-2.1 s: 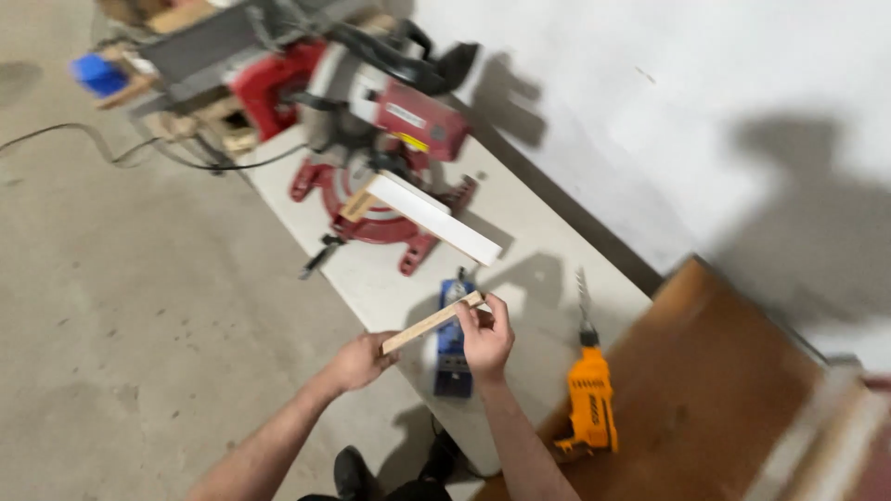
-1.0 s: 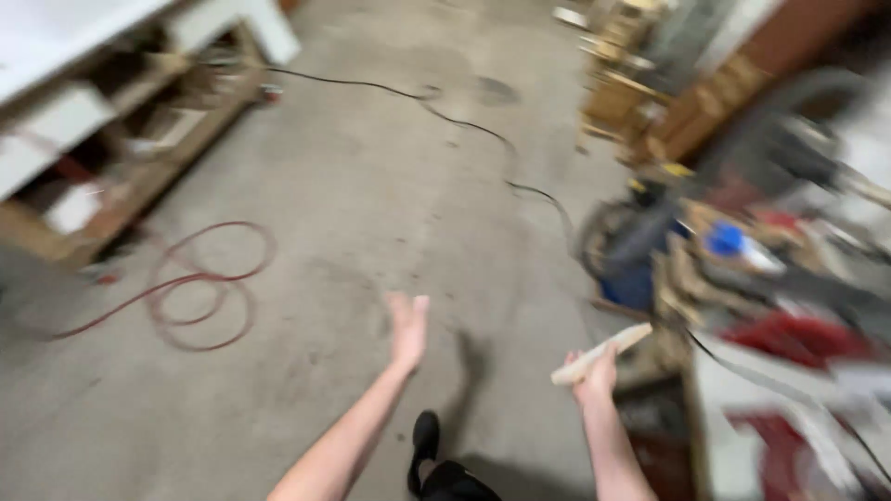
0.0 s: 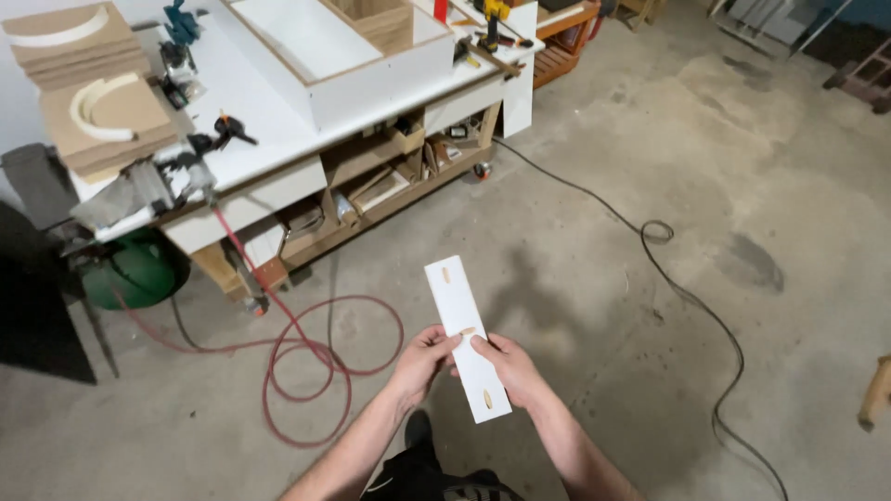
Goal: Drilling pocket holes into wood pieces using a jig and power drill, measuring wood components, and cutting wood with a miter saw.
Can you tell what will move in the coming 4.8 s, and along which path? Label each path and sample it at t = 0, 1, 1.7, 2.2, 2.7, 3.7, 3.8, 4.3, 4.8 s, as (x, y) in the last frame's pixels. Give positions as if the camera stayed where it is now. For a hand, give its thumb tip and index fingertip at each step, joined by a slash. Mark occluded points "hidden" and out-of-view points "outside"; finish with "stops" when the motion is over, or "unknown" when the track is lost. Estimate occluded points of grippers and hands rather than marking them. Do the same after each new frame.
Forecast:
white board with pocket holes: (468, 338) (423, 46) outside (415, 23) (417, 30) (416, 39) stops
left hand: (462, 338)/(460, 334) (424, 35)/(439, 43) outside (418, 8)/(416, 24) (421, 19)/(416, 34) (417, 41)/(411, 48) stops
right hand: (458, 337)/(457, 341) (487, 63)/(491, 76) outside (431, 10)/(422, 19) (433, 18)/(424, 26) (428, 33)/(425, 35) (429, 34)/(425, 33) (449, 37)/(431, 17) (450, 44)/(431, 26)

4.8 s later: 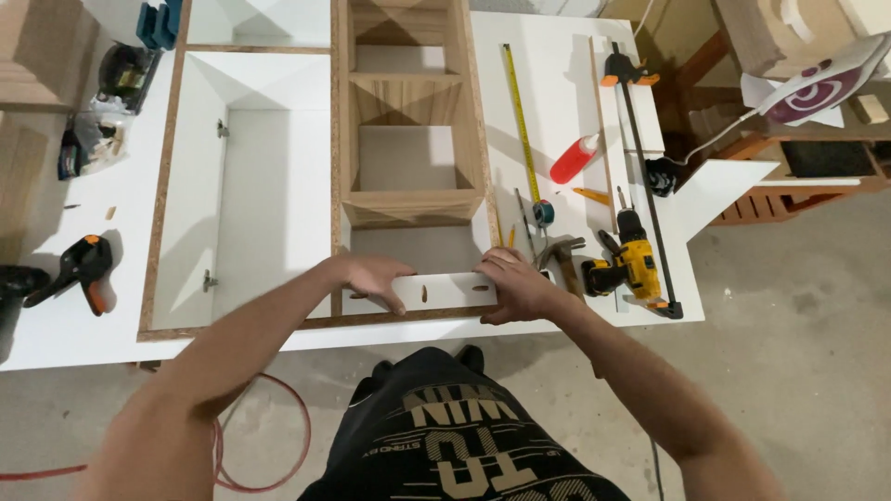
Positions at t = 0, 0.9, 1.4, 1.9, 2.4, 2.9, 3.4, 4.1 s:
white board with pocket holes: (423, 292) (425, 294) (424, 295) (427, 295) (422, 292) (422, 292) (427, 291) (417, 236)
left hand: (408, 314)/(414, 291) (351, 315)/(360, 298) (344, 321)/(358, 305) (403, 331)/(403, 278) (407, 320)/(402, 277) (409, 319)/(403, 275) (456, 338)/(439, 275) (418, 269)/(397, 222)
right hand: (483, 322)/(474, 271) (479, 320)/(475, 270) (478, 320)/(477, 274) (475, 319)/(479, 278) (481, 327)/(490, 256) (454, 318)/(464, 276) (459, 317)/(468, 275) (476, 266)/(501, 194)

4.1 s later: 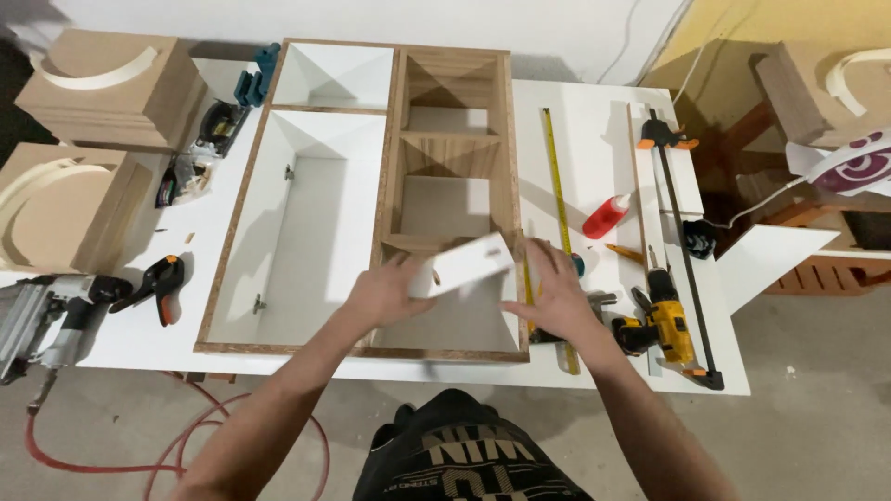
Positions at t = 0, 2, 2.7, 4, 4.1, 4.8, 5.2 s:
white board with pocket holes: (443, 274) (422, 241) stops
tape measure with yellow blade: (575, 264) (587, 249) (489, 348) (484, 350) (481, 349) (474, 346) (474, 348)
left hand: (441, 305)/(426, 261) outside (292, 339)/(295, 323) (307, 334)/(304, 333) stops
right hand: (496, 307)/(524, 241) (576, 248)/(589, 246) (497, 347)/(491, 333) (488, 356)/(484, 342) (486, 354)/(480, 342) (480, 348)/(470, 336) (481, 349)/(472, 337)

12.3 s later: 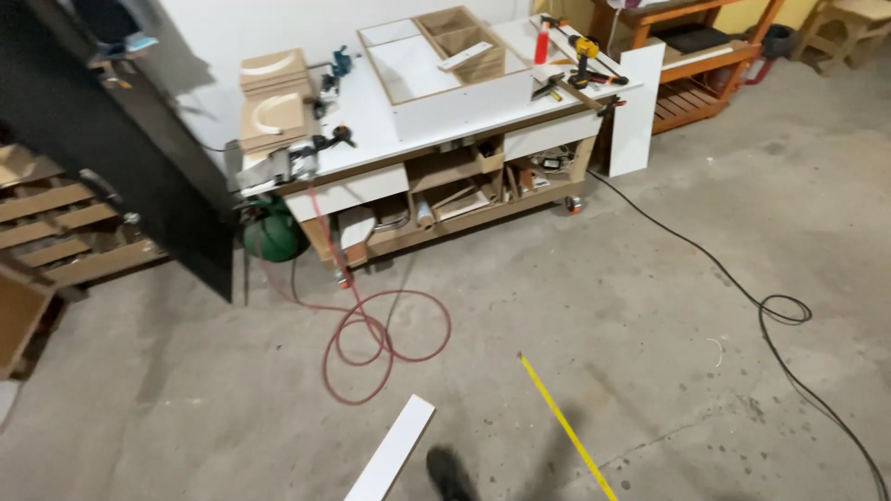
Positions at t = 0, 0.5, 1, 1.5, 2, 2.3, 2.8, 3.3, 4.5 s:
tape measure with yellow blade: hidden hidden (612, 185) (566, 75) (510, 67) (500, 51) (499, 55) (494, 53) (461, 64)
plain white board strip: hidden (418, 179) (429, 91) (430, 90) (425, 76) (425, 76) (422, 95) stops
orange pencil: hidden hidden (625, 187) (572, 72) (511, 64) (510, 67) (505, 60) (498, 54) (463, 56)

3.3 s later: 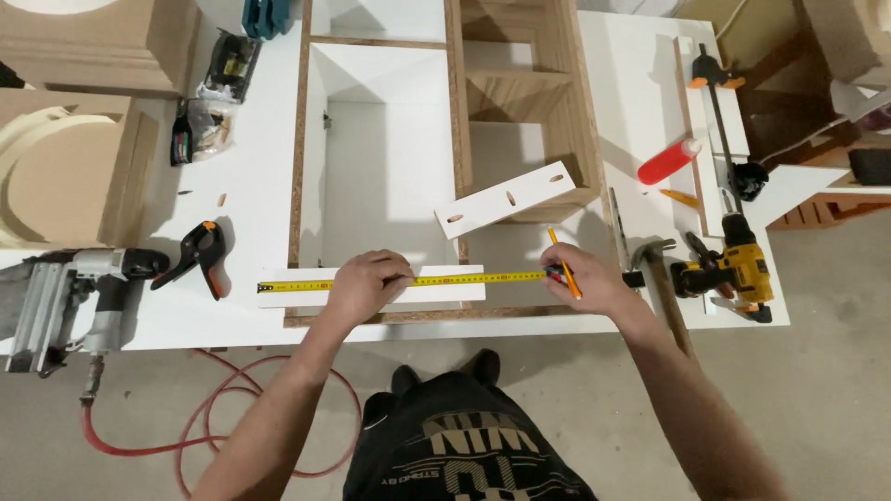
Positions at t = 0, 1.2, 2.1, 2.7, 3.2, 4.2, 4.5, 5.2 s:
tape measure with yellow blade: (557, 274) (476, 276) (479, 276) (477, 279) (478, 281) (490, 277) stops
orange pencil: (565, 266) (486, 263) (493, 274) (486, 279) (489, 279) (473, 306) stops
right hand: (547, 286)/(543, 266) (457, 284)/(468, 258) (471, 285)/(465, 269) (470, 286)/(461, 273) (462, 293)/(462, 275) (438, 293)/(440, 284) stops

